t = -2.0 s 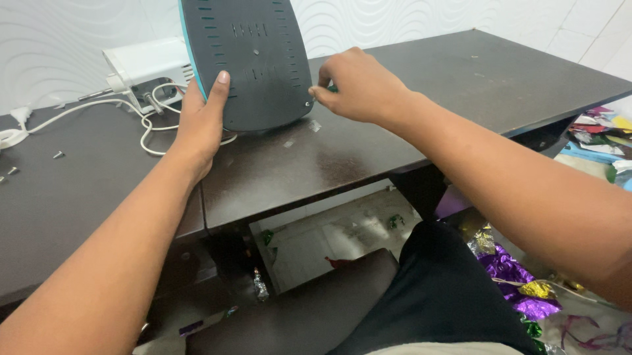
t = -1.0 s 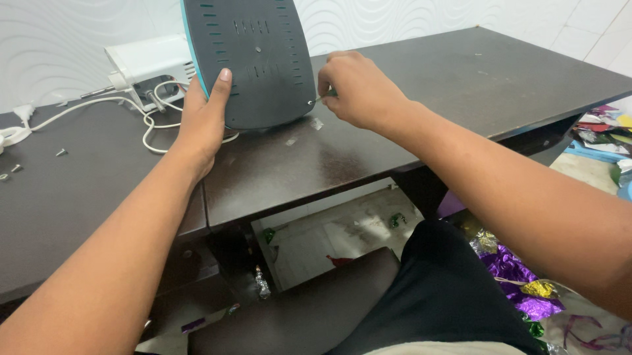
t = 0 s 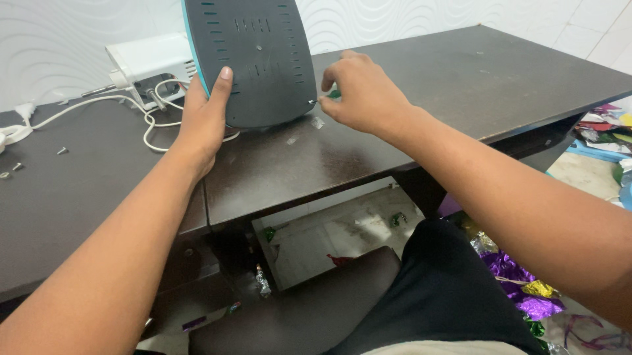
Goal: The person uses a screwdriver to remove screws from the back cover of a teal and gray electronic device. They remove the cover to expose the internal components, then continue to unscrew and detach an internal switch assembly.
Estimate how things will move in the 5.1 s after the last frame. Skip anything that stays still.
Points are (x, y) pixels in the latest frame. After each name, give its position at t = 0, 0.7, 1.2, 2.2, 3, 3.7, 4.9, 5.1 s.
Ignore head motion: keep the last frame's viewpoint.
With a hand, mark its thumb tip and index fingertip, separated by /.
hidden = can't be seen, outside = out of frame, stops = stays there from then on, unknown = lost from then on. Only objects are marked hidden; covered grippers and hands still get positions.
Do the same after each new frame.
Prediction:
teal and gray fan base: (254, 55) (253, 55) (253, 56) (248, 58) (248, 54) (248, 56) (235, 51) (235, 51)
small green screwdriver: (334, 95) (333, 102) (339, 102) (314, 86) (312, 90) (316, 92) (306, 101) (303, 104)
small silver screw: (311, 102) (310, 101) (310, 102) (306, 105) (307, 103) (305, 106) (289, 114) (286, 119)
left hand: (227, 70)/(226, 65) (227, 71)/(224, 66) (227, 71)/(225, 67) (222, 71)/(220, 65) (220, 72)/(218, 65) (221, 72)/(219, 68) (281, 120)/(278, 111) (282, 122)/(278, 114)
right hand: (325, 98)/(330, 91) (324, 105)/(329, 94) (332, 105)/(337, 103) (309, 105)/(313, 103) (306, 107)/(308, 96) (306, 106)/(315, 104) (293, 116)/(295, 122) (289, 118)/(291, 123)

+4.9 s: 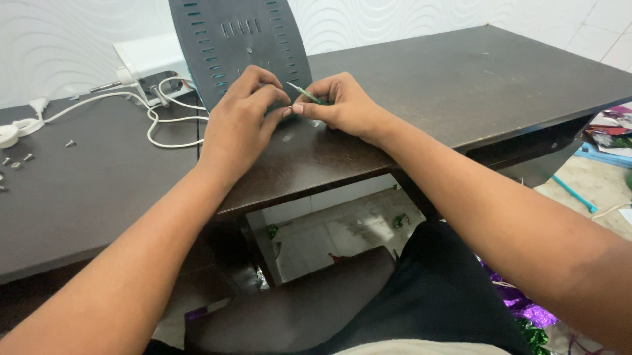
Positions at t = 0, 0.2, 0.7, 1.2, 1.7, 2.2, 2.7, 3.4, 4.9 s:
teal and gray fan base: (244, 49) (244, 49) (244, 49) (244, 49) (244, 49) (244, 49) (244, 49) (244, 49) (286, 63)
small green screwdriver: (309, 96) (306, 99) (172, 110) (142, 124) (146, 113) (146, 111) (148, 111) (239, 20) (276, 1)
small silver screw: (292, 106) (289, 111) (89, 108) (60, 126) (77, 135) (79, 135) (69, 141) stops
left hand: (285, 112)/(282, 104) (286, 115)/(282, 107) (100, 117)/(89, 117) (69, 136)/(59, 131) (78, 146)/(72, 140) (80, 146)/(74, 141) (67, 131)/(43, 110) (213, 16)/outside (272, 52)/(215, 8)
right hand: (297, 110)/(299, 115) (292, 112)/(294, 117) (170, 133)/(173, 133) (133, 142)/(143, 140) (132, 129)/(139, 132) (132, 128)/(140, 130) (132, 126)/(140, 128) (251, 29)/(231, 32) outside/(259, 1)

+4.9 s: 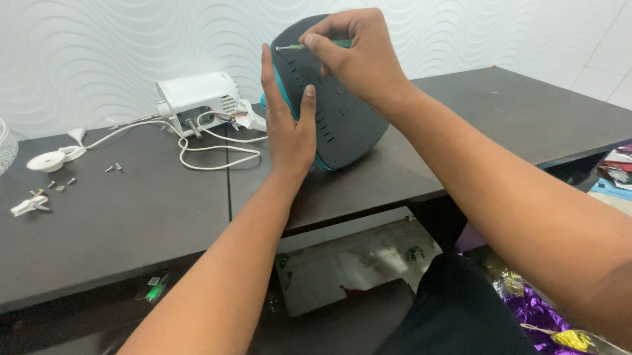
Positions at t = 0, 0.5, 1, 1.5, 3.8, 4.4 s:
small green screwdriver: (321, 44) (319, 43) (297, 42) (296, 32) hidden (288, 32)
left hand: (313, 88)/(265, 49) (312, 89)/(264, 48) (312, 98)/(262, 49) (310, 96)/(262, 45) (303, 96)/(257, 50) (303, 95)/(257, 48)
right hand: (309, 39)/(305, 44) (305, 39)/(303, 40) (296, 38)/(310, 54) (299, 31)/(314, 29) unknown

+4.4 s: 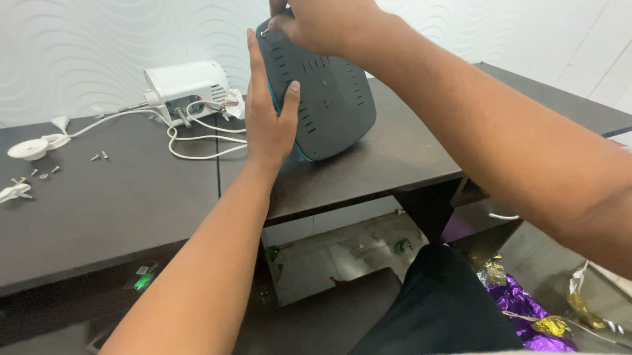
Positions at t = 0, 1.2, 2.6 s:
small green screwdriver: (278, 22) (284, 16) (290, 14)

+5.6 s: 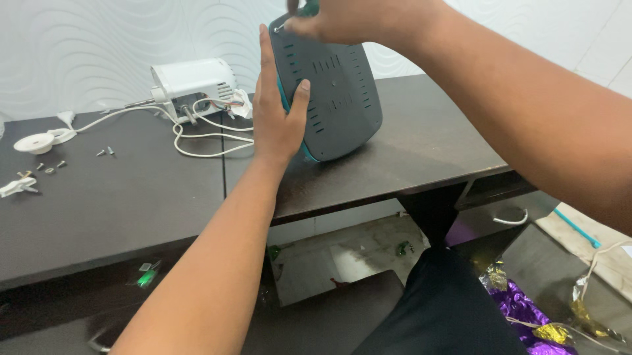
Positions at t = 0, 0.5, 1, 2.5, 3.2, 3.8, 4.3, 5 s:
small green screwdriver: (304, 12) (302, 12) (300, 15) (299, 18) (304, 19) (308, 27) (313, 17) (296, 20)
right hand: (297, 22)/(312, 10) (297, 18)/(299, 9) (298, 18)/(304, 10) (300, 22)/(303, 13) (301, 26)/(310, 16) (307, 29)/(311, 19) (288, 33)/(302, 25) (284, 29)/(287, 22)

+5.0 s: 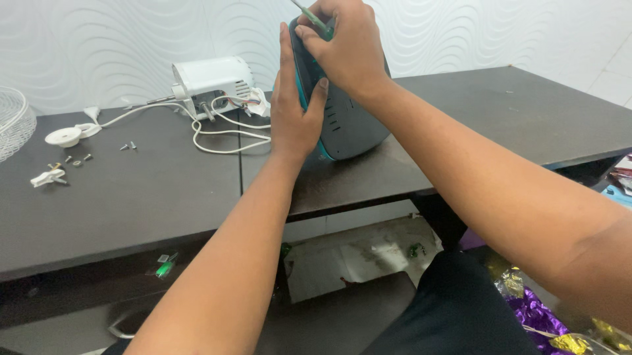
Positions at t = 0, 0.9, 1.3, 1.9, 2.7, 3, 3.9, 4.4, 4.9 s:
teal and gray fan base: (338, 91) (346, 79) (346, 79) (346, 79) (346, 79) (346, 79) (346, 79) (335, 87) (324, 87)
small green screwdriver: (314, 20) (273, 23) (216, 82) (221, 120) (223, 119) (224, 121) (433, 10) (392, 73) (397, 58)
small silver screw: (298, 28) (240, 41) (148, 97) (93, 137) (104, 142) (112, 143) (112, 143) (112, 143) hidden
left hand: (321, 81)/(280, 27) (241, 46)/(236, 39) (155, 99)/(144, 95) (81, 140)/(84, 135) (92, 143)/(97, 141) (75, 134)/(87, 116) (296, 39)/(267, 17) (328, 14)/(307, 5) (343, 51)/(324, 15)
right hand: (303, 29)/(305, 22) (245, 39)/(247, 39) (193, 93)/(201, 101) (199, 131)/(209, 143) (199, 132)/(209, 142) (200, 133)/(210, 143) (407, 17)/(385, 39) (384, 70)/(376, 82) (398, 51)/(380, 59)

